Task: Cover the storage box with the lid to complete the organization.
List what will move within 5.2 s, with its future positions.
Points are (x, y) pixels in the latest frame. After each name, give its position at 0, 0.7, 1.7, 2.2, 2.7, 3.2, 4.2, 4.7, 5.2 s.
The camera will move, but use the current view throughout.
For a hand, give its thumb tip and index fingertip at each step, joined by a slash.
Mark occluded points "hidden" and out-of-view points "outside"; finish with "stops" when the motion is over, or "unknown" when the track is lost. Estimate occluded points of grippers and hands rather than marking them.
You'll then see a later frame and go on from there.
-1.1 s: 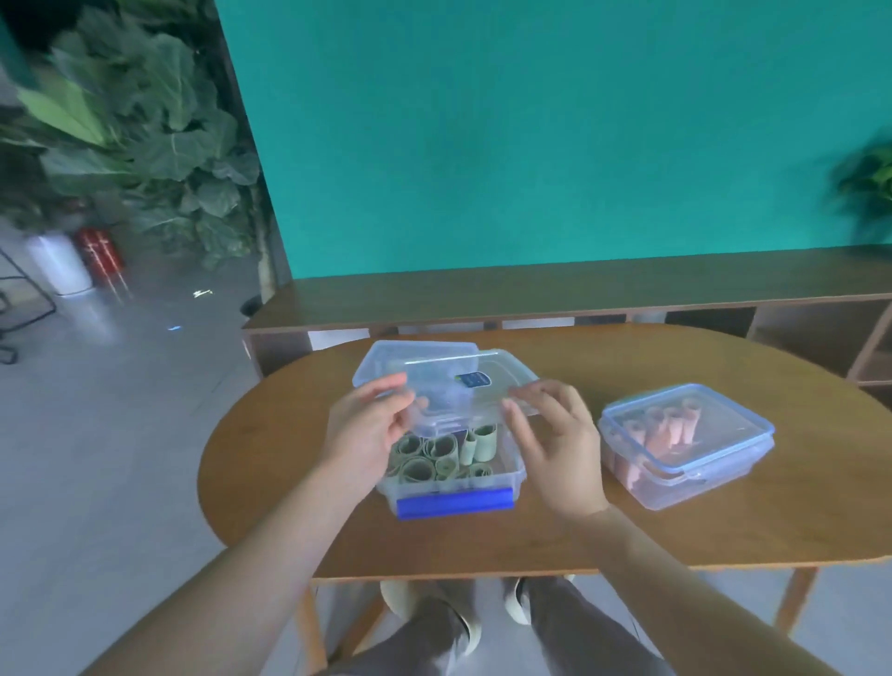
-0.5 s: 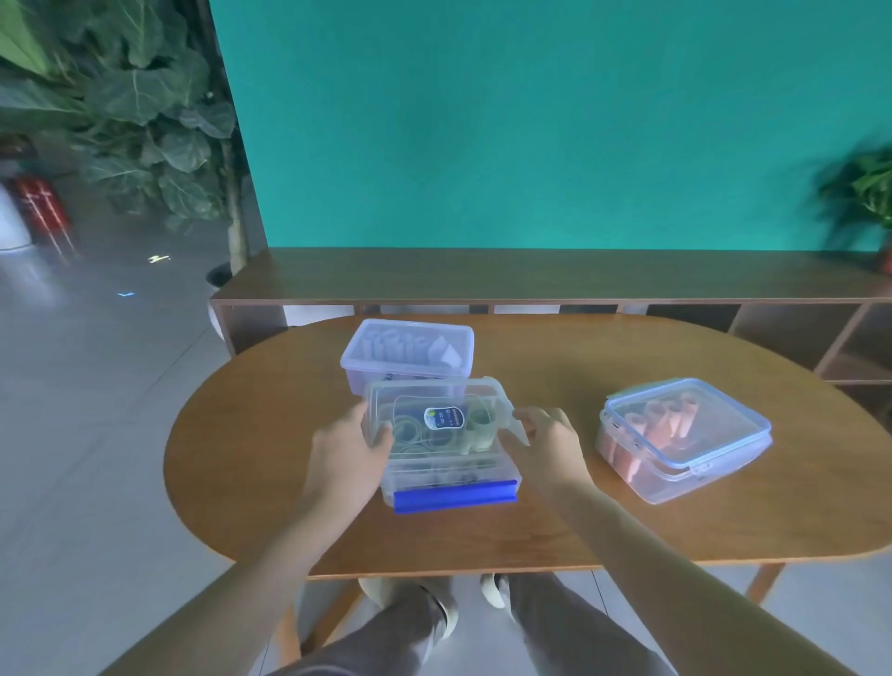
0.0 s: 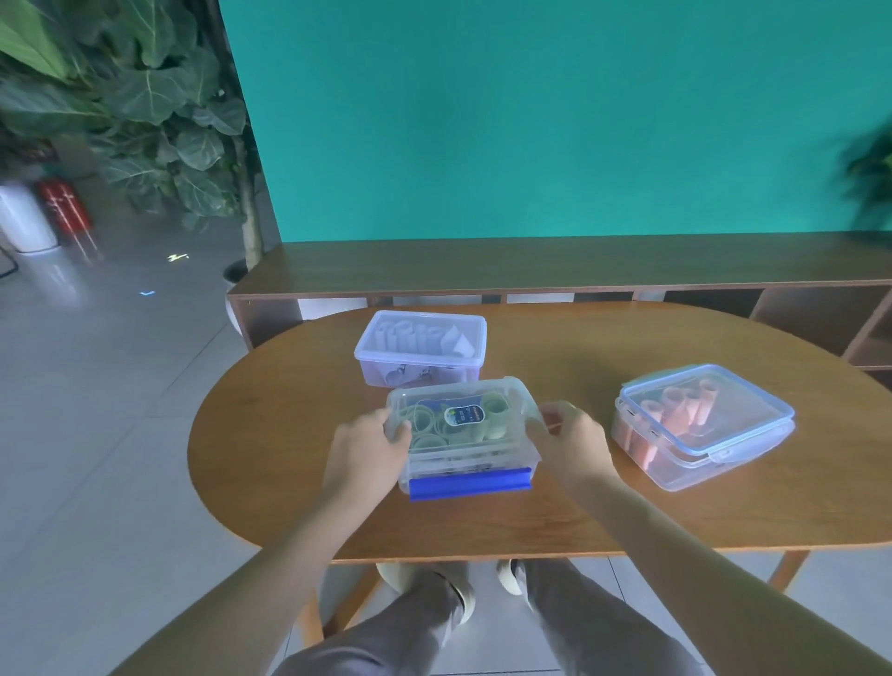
clear lid with blue label: (463, 417) (463, 420) (480, 434) (470, 433) (468, 433) (423, 424) (415, 424) stops
clear blue-latched box of green rolls: (466, 452) (464, 446) (480, 462) (469, 459) (467, 459) (419, 446) stops
left hand: (404, 415)/(392, 414) (408, 415)/(390, 407) (444, 444)/(423, 479) (453, 447)/(445, 454) (439, 436)/(417, 431) (419, 378)/(419, 360) (666, 389)/(670, 382) (659, 402)/(650, 402) (659, 397)/(620, 372)
right hand: (533, 418)/(533, 415) (528, 427)/(535, 425) (517, 441)/(521, 448) (514, 439)/(511, 456) (515, 438)/(525, 468) (502, 441)/(493, 449) (764, 411)/(775, 440) (760, 431)/(766, 445) (747, 410)/(767, 387)

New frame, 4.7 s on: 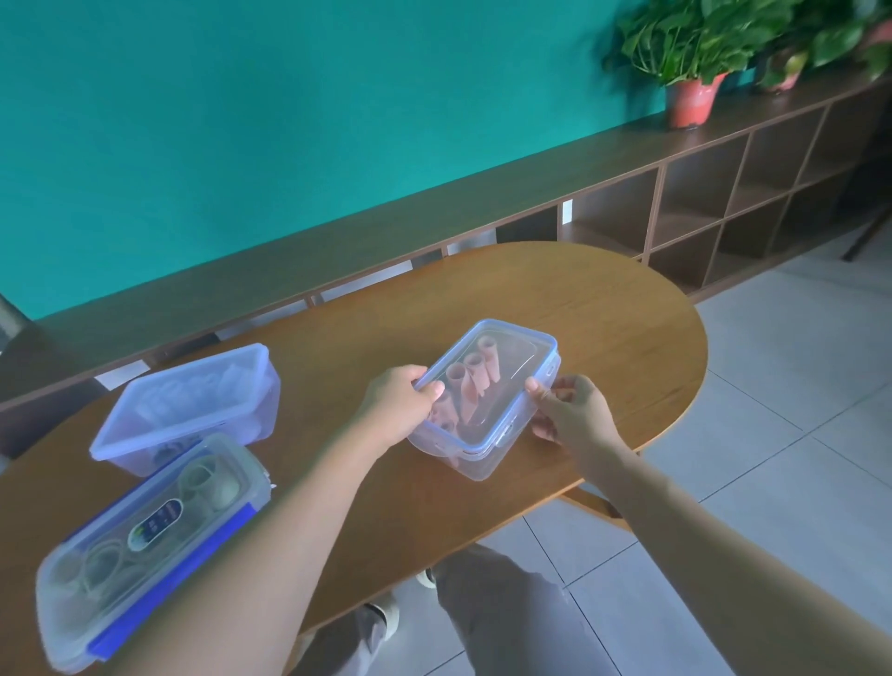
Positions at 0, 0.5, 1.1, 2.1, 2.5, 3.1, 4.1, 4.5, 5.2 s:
clear lidded box of pink rolls: (485, 396) (480, 395) (422, 439) (423, 440) (423, 441) (382, 444) (378, 427) (392, 415) (375, 431)
left hand: (434, 383)/(434, 382) (431, 379)/(396, 361) (327, 432)/(346, 437) (333, 434)/(335, 473) (338, 432)/(344, 465) (322, 457)/(312, 444) (356, 469)/(354, 454) (337, 424)/(334, 431) (330, 418)/(304, 410)
right hand: (527, 378)/(546, 383) (518, 357)/(538, 322) (480, 396)/(487, 389) (479, 400)/(483, 415) (483, 409)/(524, 425) (440, 407)/(458, 425) (390, 460)/(422, 421) (422, 376)/(427, 357) (404, 404)/(411, 415)

